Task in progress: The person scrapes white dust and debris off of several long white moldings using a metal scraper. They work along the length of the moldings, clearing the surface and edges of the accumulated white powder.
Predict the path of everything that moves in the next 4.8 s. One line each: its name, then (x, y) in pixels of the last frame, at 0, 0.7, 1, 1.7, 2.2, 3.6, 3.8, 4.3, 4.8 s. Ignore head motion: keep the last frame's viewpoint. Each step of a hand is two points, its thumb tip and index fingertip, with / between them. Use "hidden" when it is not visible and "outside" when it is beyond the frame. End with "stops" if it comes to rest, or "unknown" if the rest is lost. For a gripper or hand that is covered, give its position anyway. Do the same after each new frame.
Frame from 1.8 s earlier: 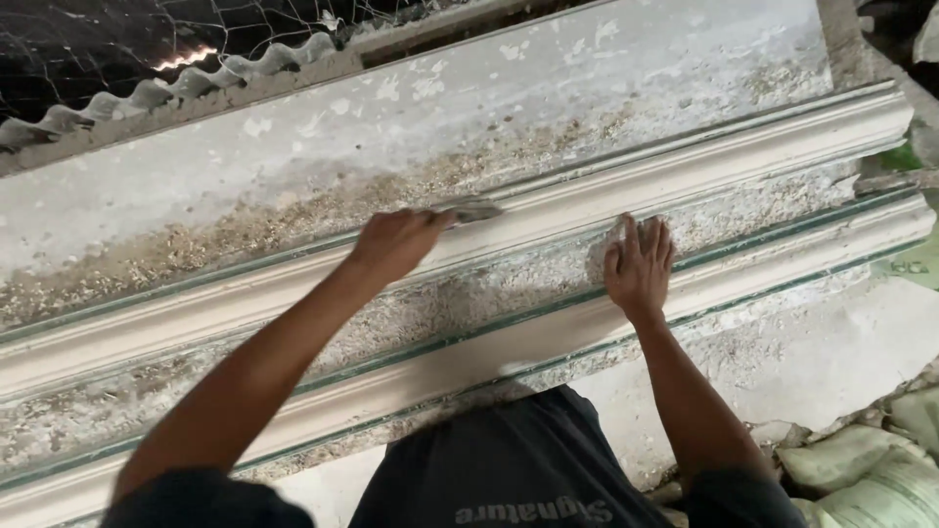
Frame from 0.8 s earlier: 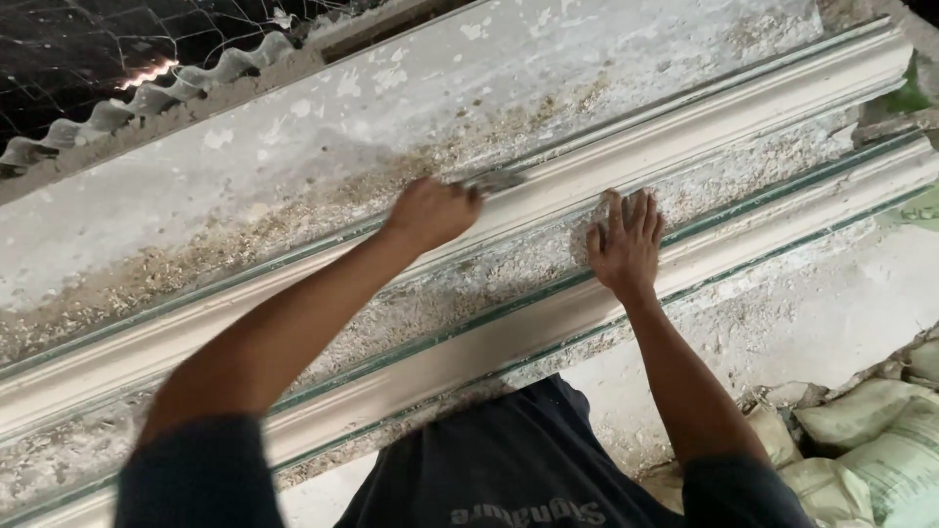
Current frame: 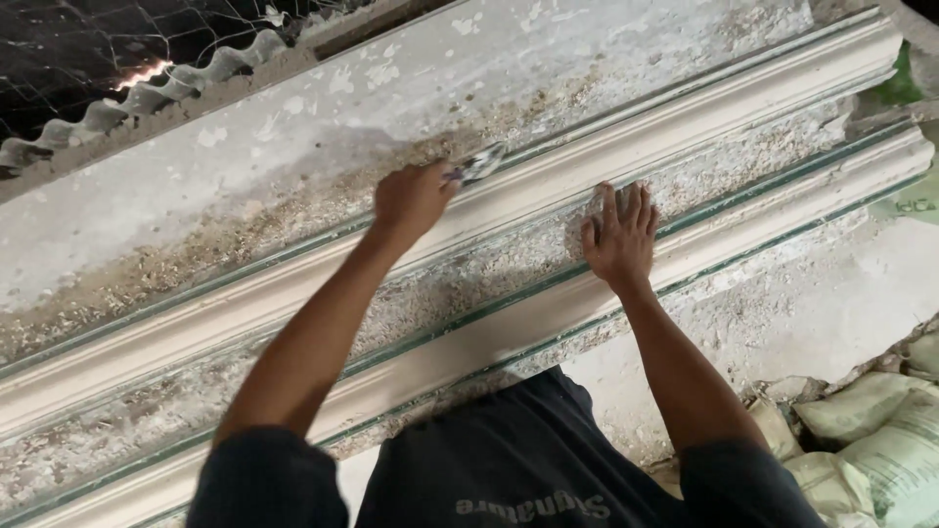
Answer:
metal scraper with purple handle: (459, 173) (356, 216) (560, 144) (446, 201) (588, 139) (650, 128) (600, 148) (624, 145) (645, 139)
left hand: (456, 185)/(447, 180) (346, 234)/(343, 218) (547, 162)/(537, 160) (410, 230)/(442, 204) (571, 161)/(588, 147) (623, 131)/(614, 145) (581, 156)/(585, 139) (602, 157)/(611, 141) (704, 120)/(709, 121)
right hand: (588, 217)/(611, 181) (591, 221)/(617, 183) (593, 220)/(615, 181) (600, 219)/(625, 181) (588, 242)/(600, 201) (749, 184)/(772, 154) (750, 184)/(769, 154) (748, 186)/(771, 156) (752, 192)/(775, 164)

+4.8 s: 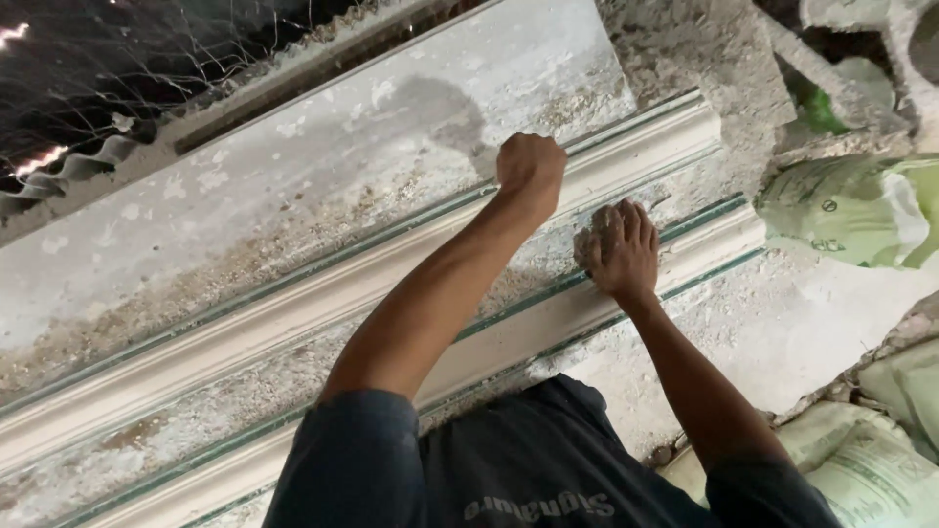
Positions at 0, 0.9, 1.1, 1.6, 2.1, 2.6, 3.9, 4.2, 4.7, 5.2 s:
metal scraper with purple handle: (473, 198) (514, 183) (526, 181) (467, 207) (455, 219) (472, 198) (530, 172) (528, 174) (500, 196) (527, 197)
left hand: (528, 174)/(536, 173) (504, 200)/(498, 198) (522, 194)/(515, 190) (463, 221)/(454, 214) (448, 234)/(437, 227) (466, 210)/(453, 206) (520, 182)/(511, 176) (521, 184)/(508, 177) (473, 213)/(493, 190) (502, 218)/(505, 204)
right hand: (595, 236)/(615, 206) (590, 251)/(608, 218) (590, 251)/(604, 221) (585, 250)/(603, 217) (581, 248)/(603, 218) (579, 250)/(598, 218) (576, 248)/(595, 217) (575, 251)/(600, 220) (569, 250)/(592, 216) (643, 237)/(662, 205)

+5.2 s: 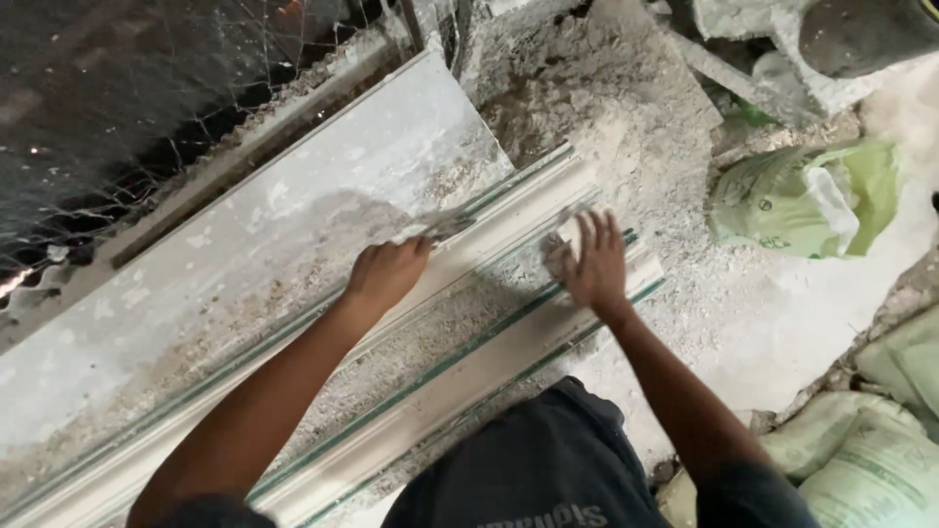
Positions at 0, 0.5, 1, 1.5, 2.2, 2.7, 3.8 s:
metal scraper with purple handle: (436, 235) (535, 176) (556, 159) (566, 165) (468, 207) (550, 207) outside
left hand: (414, 258)/(418, 244) (517, 195)/(513, 201) (541, 180)/(539, 185) (558, 176)/(551, 178) (463, 219)/(453, 218) (543, 223)/(533, 213) outside
right hand: (561, 252)/(574, 219) (584, 241)/(608, 209) (583, 240)/(607, 205) (577, 236)/(601, 202) (579, 230)/(604, 197) (571, 232)/(586, 201) (306, 468)/(315, 450)

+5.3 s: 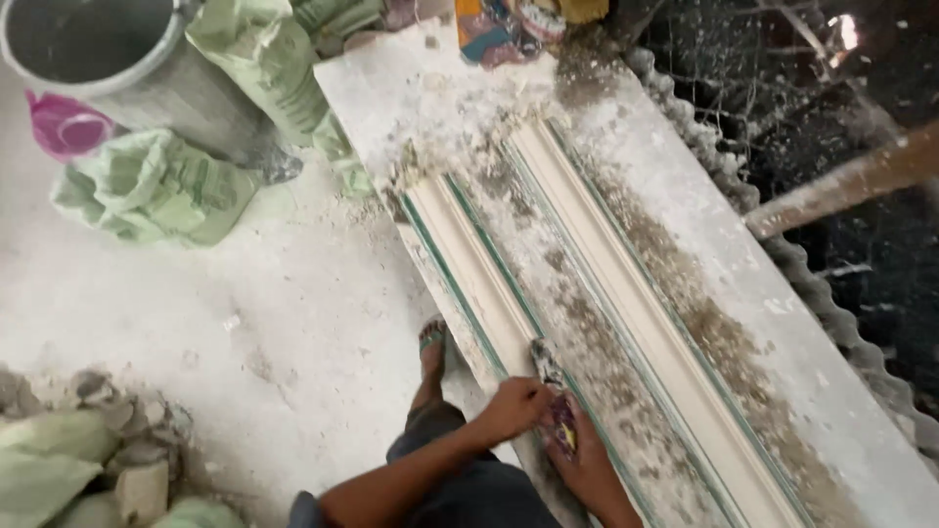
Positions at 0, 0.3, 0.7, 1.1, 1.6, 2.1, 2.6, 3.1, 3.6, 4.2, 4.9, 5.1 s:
metal scraper with purple handle: (555, 393) (548, 341) (547, 315) (534, 275) (534, 275) (533, 267) (521, 259) (519, 255) (524, 270) (464, 286) (440, 203) (447, 185)
left hand: (554, 401)/(553, 417) (541, 329)/(527, 349) (503, 271)/(509, 249) (504, 259)/(521, 241) (512, 251)/(509, 246) (507, 259)/(506, 255) (501, 256)/(503, 245) (494, 253)/(505, 235) (506, 257)/(512, 240) (453, 309)/(454, 305) (422, 202)/(440, 196) (427, 175)/(448, 184)
right hand: (557, 443)/(572, 402) (545, 367)/(562, 343) (539, 329)/(555, 310) (530, 288)/(541, 273) (529, 285)/(540, 268) (529, 276)/(539, 265) (521, 276)/(528, 263) (515, 269)/(522, 254) (524, 280)/(530, 262) (483, 366)/(492, 354) (508, 410)/(537, 419) (499, 405)/(533, 417)

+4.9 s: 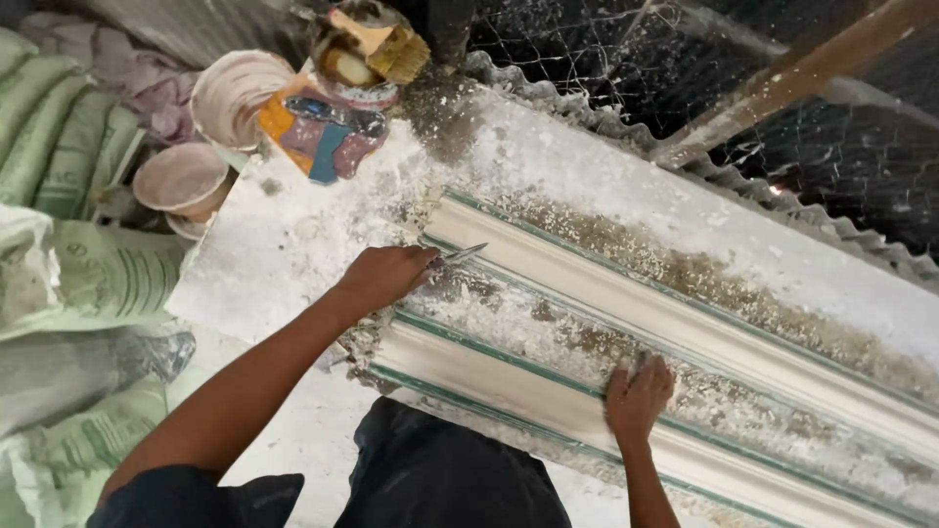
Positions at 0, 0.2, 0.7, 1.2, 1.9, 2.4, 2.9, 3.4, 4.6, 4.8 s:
metal scraper with purple handle: (443, 261) (430, 238) (446, 254) (461, 252) (466, 256) (461, 253) (454, 250) (483, 264) (445, 253) (483, 268)
left hand: (428, 275)/(434, 254) (404, 245)/(428, 235) (423, 255)/(440, 252) (455, 255)/(461, 251) (450, 257)/(458, 253) (439, 249)/(452, 252) (440, 248)/(449, 245) (478, 259)/(467, 258) (435, 260)/(447, 255) (466, 268)/(478, 265)
right hand: (622, 366)/(644, 352) (610, 368)/(637, 352) (600, 377)/(623, 359) (602, 379)/(628, 361) (601, 380)/(626, 362) (603, 382)/(626, 364) (603, 382)/(625, 364) (602, 384)/(625, 368) (603, 379)/(627, 360) (604, 378)/(626, 360)

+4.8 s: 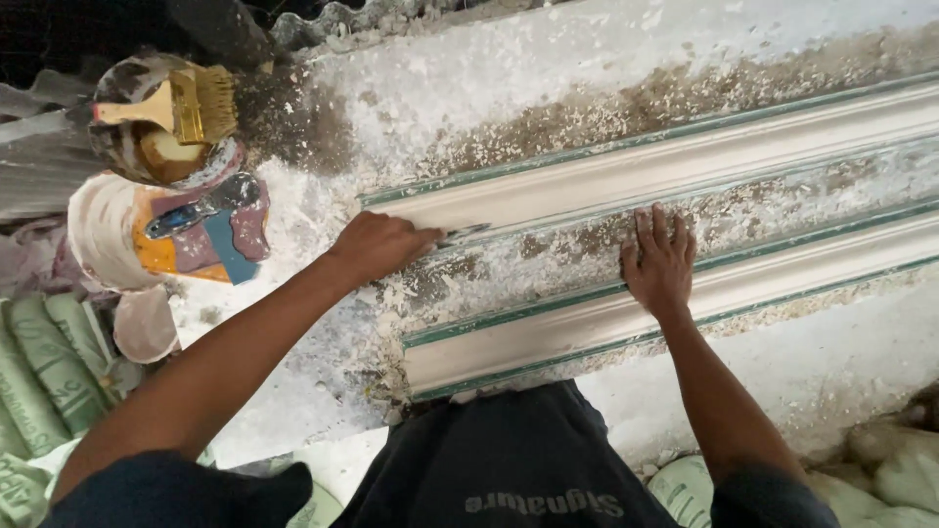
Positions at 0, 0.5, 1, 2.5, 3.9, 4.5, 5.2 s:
metal scraper with purple handle: (445, 236) (455, 239) (483, 238) (468, 242) (595, 230) (593, 210) (575, 196)
left hand: (428, 250)/(439, 235) (443, 249)/(452, 236) (473, 250)/(476, 238) (430, 254)/(456, 236) (575, 240)/(575, 237) (578, 226)/(574, 222) (578, 203)/(550, 214)
right hand: (631, 245)/(642, 213) (628, 247)/(639, 215) (632, 248)/(642, 213) (623, 247)/(631, 214) (625, 254)/(636, 220) (612, 257)/(620, 224) (778, 172)/(801, 147)

